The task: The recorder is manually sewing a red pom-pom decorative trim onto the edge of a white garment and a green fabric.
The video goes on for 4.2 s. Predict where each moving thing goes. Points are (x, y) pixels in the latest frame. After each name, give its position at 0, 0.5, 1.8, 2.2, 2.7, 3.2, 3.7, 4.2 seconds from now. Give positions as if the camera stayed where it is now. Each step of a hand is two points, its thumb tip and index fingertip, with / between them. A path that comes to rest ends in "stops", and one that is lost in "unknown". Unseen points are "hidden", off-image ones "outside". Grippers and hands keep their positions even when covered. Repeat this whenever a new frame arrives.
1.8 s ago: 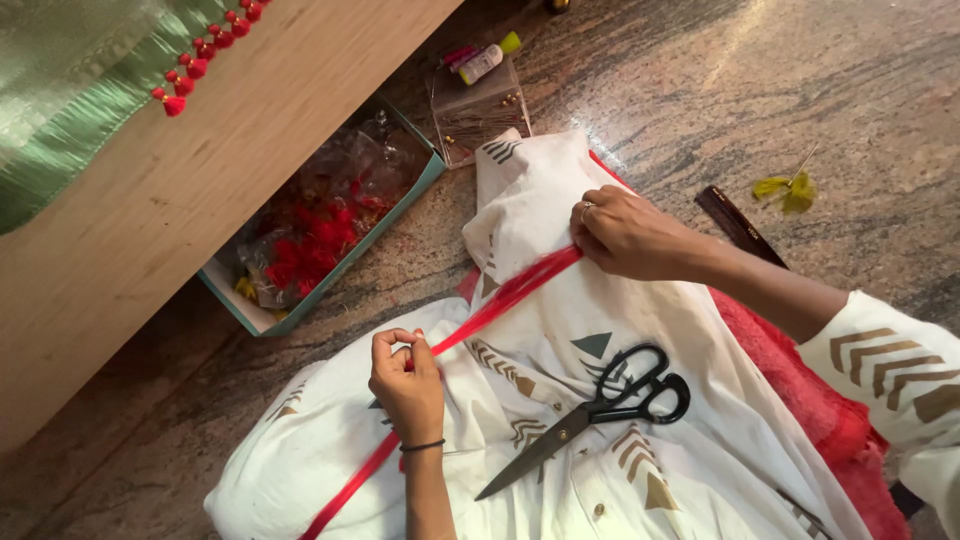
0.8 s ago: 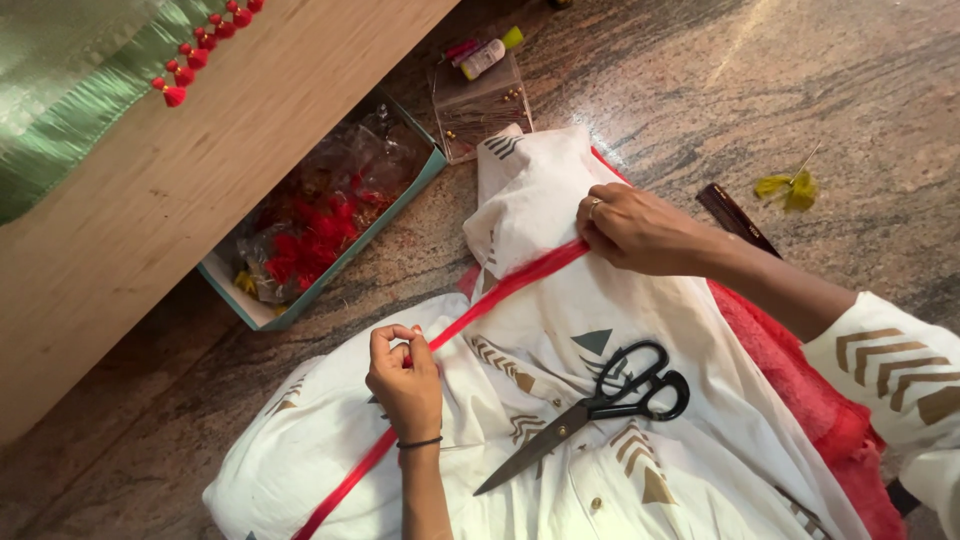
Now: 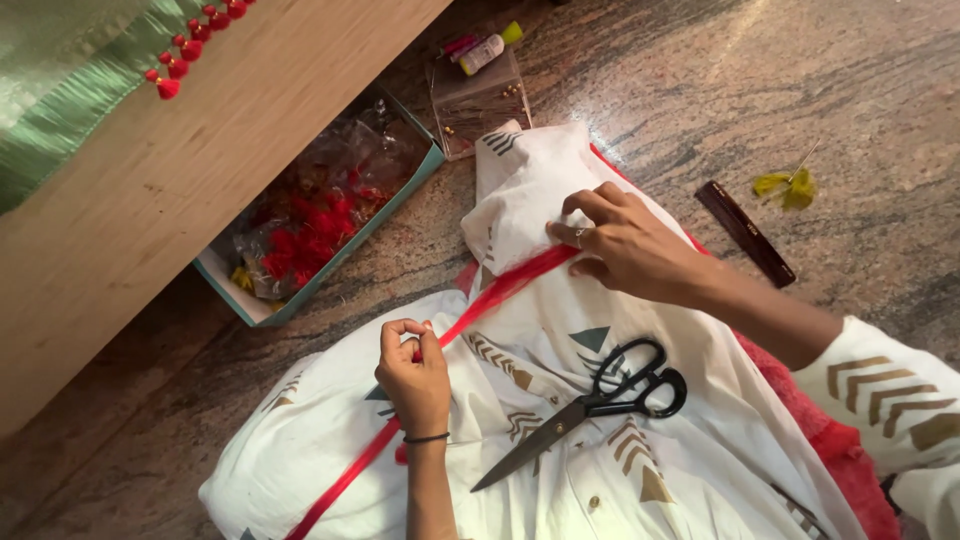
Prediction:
long red thread bundle: (454, 328) (451, 318) (496, 309) (499, 311) (498, 306) (500, 312) (491, 338) (491, 345)
dark brown comb: (746, 234) (746, 234) (746, 234) (749, 233) (668, 241) (535, 253) (608, 177) (658, 137)
left hand: (426, 325)/(420, 335) (434, 319)/(409, 312) (471, 297)/(479, 295) (476, 301)/(478, 293) (478, 302)/(469, 292) (481, 309)/(470, 316) (473, 339)/(469, 343) (476, 348)/(471, 349)
right hand: (572, 273)/(551, 234) (585, 229)/(580, 230) (692, 192)/(705, 170) (735, 247)/(759, 242) (579, 241)/(555, 214) (564, 280)/(567, 260) (601, 200)/(575, 177) (662, 160)/(662, 144)

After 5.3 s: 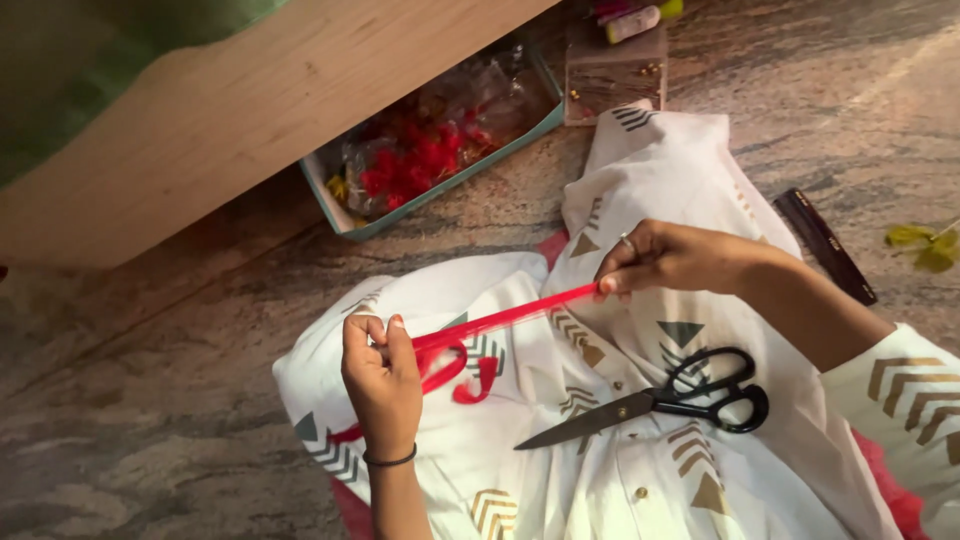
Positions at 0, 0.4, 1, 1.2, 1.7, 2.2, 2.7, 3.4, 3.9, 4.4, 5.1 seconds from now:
long red thread bundle: (450, 334) (449, 337) (387, 366) (368, 375) (348, 376) (341, 401) (352, 395) (359, 393) (356, 399) (366, 406) (373, 407)
large black scissors: (648, 401) (648, 401) (648, 401) (648, 401) (648, 401) (648, 401) (648, 401) (639, 403) (632, 396) (618, 297) (576, 298)
left hand: (398, 320)/(387, 340) (420, 322)/(408, 339) (345, 350)/(332, 368) (315, 368)/(303, 384) (258, 388)/(247, 402) (512, 302)/(510, 288) (552, 318)/(543, 311) (498, 255)/(500, 259) (472, 250)/(477, 257) (444, 224)/(450, 228) (423, 234)/(431, 226)
right hand: (610, 289)/(603, 299) (503, 325)/(483, 296) (541, 319)/(537, 328) (533, 307)/(529, 314) (525, 299)/(520, 301) (522, 305)/(515, 305) (564, 301)/(554, 302) (693, 415)/(655, 390) (707, 402)/(676, 384) (623, 364)/(656, 338) (572, 352)/(621, 338)

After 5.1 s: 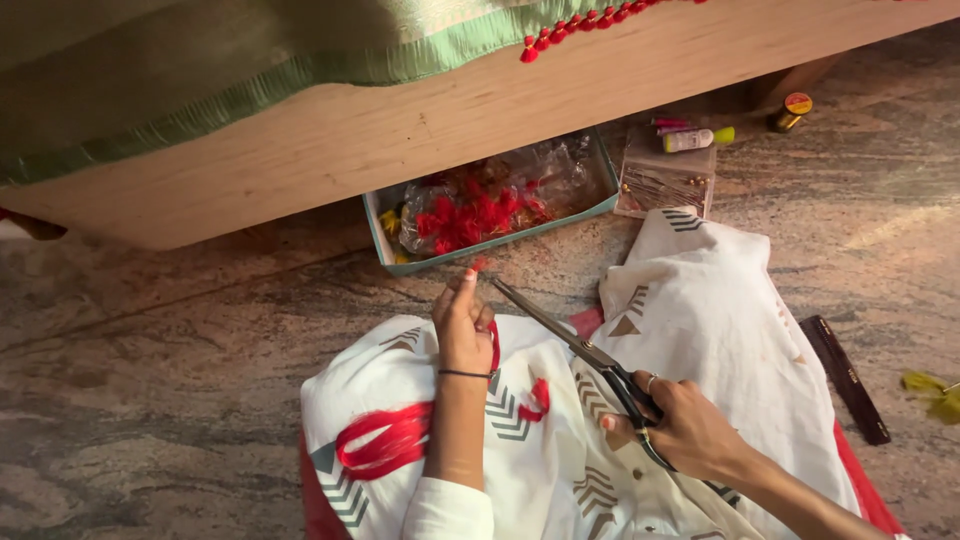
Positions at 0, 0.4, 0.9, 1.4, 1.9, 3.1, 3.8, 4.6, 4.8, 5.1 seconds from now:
long red thread bundle: (387, 438) (389, 437) (389, 436) (394, 436) (398, 433) (385, 436) (385, 438) (394, 443) (400, 465) (408, 461)
large black scissors: (605, 364) (597, 353) (596, 339) (581, 279) (575, 270) hidden hidden outside stops
metal needle: hidden hidden hidden hidden hidden hidden hidden (621, 307) (589, 316) (590, 336)
left hand: (469, 274)/(478, 268) (487, 284)/(488, 283) (489, 279)/(490, 280) (481, 276)/(482, 279) (484, 273)/(486, 278) (490, 279)/(494, 282) (495, 278)/(499, 282) (552, 300)/(554, 299) (561, 326)/(562, 325) (564, 341)/(567, 340)
right hand: (604, 419)/(651, 414) (594, 403)/(639, 398) (598, 390)/(630, 379) (595, 324)/(616, 314) (595, 322)/(617, 318) (650, 176)/(643, 181) (658, 167)/(652, 171) (633, 286)/(632, 279) (613, 323)/(613, 310) (606, 348)/(606, 350)

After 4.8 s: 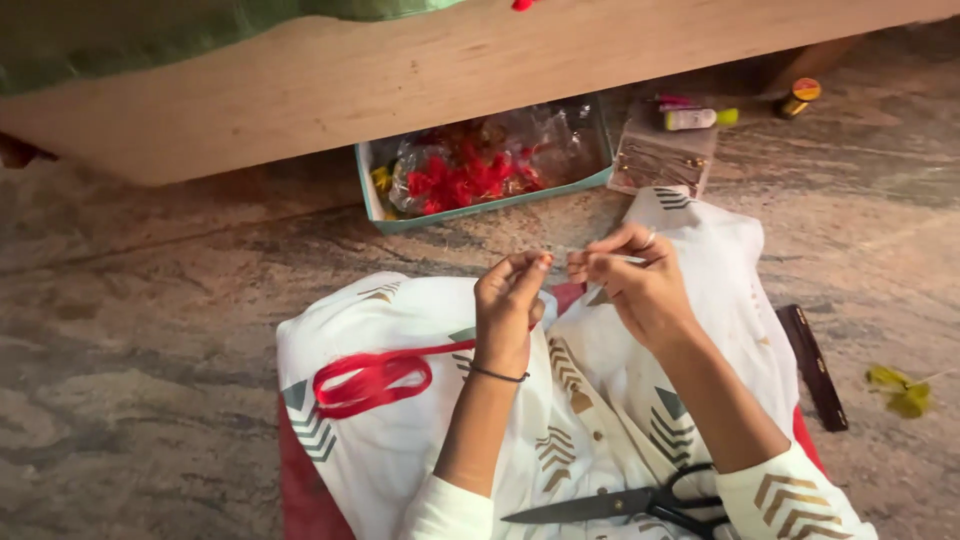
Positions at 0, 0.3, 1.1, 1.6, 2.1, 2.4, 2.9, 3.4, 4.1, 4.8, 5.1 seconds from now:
long red thread bundle: (375, 380) (382, 374) (383, 365) (389, 365) (396, 362) (393, 362) (391, 360) (393, 360) (397, 361) stops
metal needle: (573, 255) (571, 273) (597, 287) (575, 280) (557, 278) (551, 280) (538, 282) (530, 293) (542, 303) (553, 312) (540, 304)
left hand: (544, 262)/(546, 262) (544, 276)/(548, 275) (548, 279)/(552, 281) (543, 269)/(547, 272) (533, 269)/(543, 271) (526, 270)/(538, 272) (519, 269)/(527, 272) (520, 284)/(527, 286) (551, 299)/(546, 284) (546, 305)/(544, 298) (525, 287)/(527, 299)
right hand: (596, 263)/(597, 250) (585, 285)/(585, 287) (582, 285)/(588, 291) (576, 283)/(580, 289) (563, 285)/(561, 288) (559, 287)/(562, 293) (541, 283)/(534, 251) (562, 304)/(545, 278) (554, 290)/(548, 295) (562, 289)/(557, 299) (550, 308)/(541, 289)

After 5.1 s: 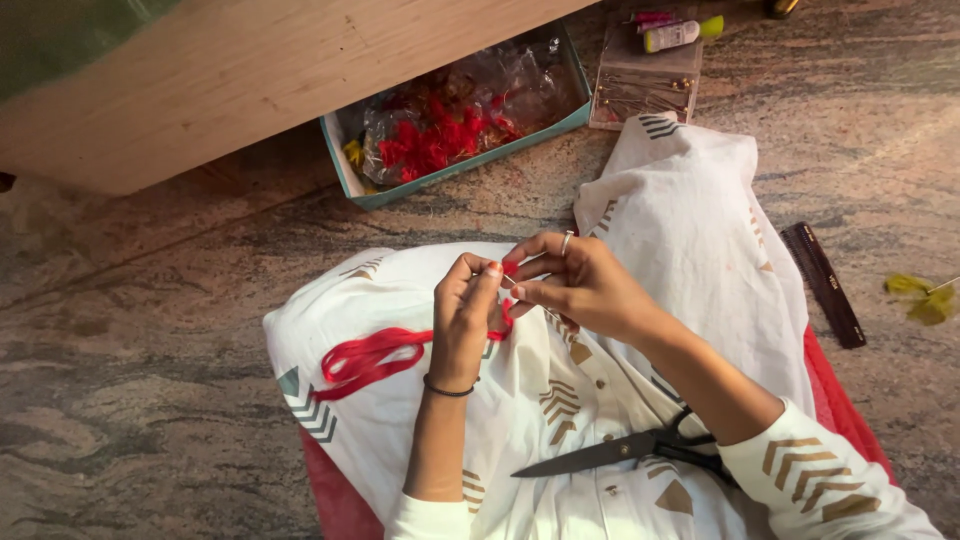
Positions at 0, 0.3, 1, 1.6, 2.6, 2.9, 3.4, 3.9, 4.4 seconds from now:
long red thread bundle: (375, 355) (373, 355) (376, 354) (380, 356) (376, 355) (375, 352) (384, 345) (532, 249) (566, 66)
metal needle: (511, 282) (509, 295) (528, 285) (544, 298) (552, 263) (549, 266) (552, 249) (599, 142) outside
left hand: (494, 267)/(499, 278) (496, 267)/(498, 289) (507, 255)/(508, 262) (559, 309)/(536, 292) (514, 268)/(497, 251) (537, 268)/(527, 256) (525, 284)/(533, 290) (500, 319)/(506, 319) (542, 239)/(552, 239)
right hand: (520, 285)/(510, 267) (521, 280)/(510, 272) (531, 271)/(528, 273) (552, 287)/(549, 292) (560, 267)/(555, 273) (562, 277)/(562, 275) (566, 260)/(566, 259) (617, 154)/(613, 151) outside

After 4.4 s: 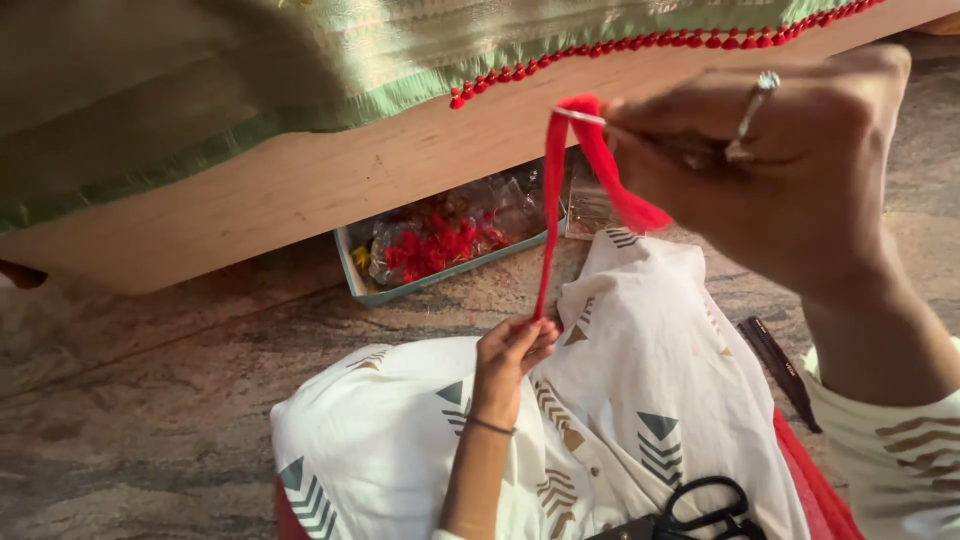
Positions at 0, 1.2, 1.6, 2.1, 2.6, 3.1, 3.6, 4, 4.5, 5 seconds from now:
long red thread bundle: (554, 187) (594, 222) (664, 301) (676, 260) (761, 115) (663, 320) (662, 329) (661, 330) (649, 337) (638, 340)
dark brown comb: (780, 369) (780, 369) (780, 369) (780, 369) (776, 379) (790, 285) (711, 310) (644, 332) (720, 258) hidden
metal needle: (585, 117) hidden hidden (704, 158) hidden hidden hidden (604, 383) hidden hidden
left hand: (533, 324)/(542, 323) (537, 272)/(514, 215) (645, 290)/(646, 224) (677, 189)/(690, 185) (757, 37)/(764, 44) (613, 400)/(622, 405) (601, 399)/(610, 406) (604, 400)/(611, 410) (576, 399)/(582, 384) (572, 393)/(575, 381)
right hand: (613, 123)/(633, 114) (617, 206)/(611, 192) (685, 295)/(657, 250) (780, 283)/(797, 258) (770, 404)/(790, 391) (783, 322)/(778, 320) (690, 326)/(691, 322) (696, 337)/(682, 324) (716, 295)/(705, 274) (689, 330)/(658, 305)

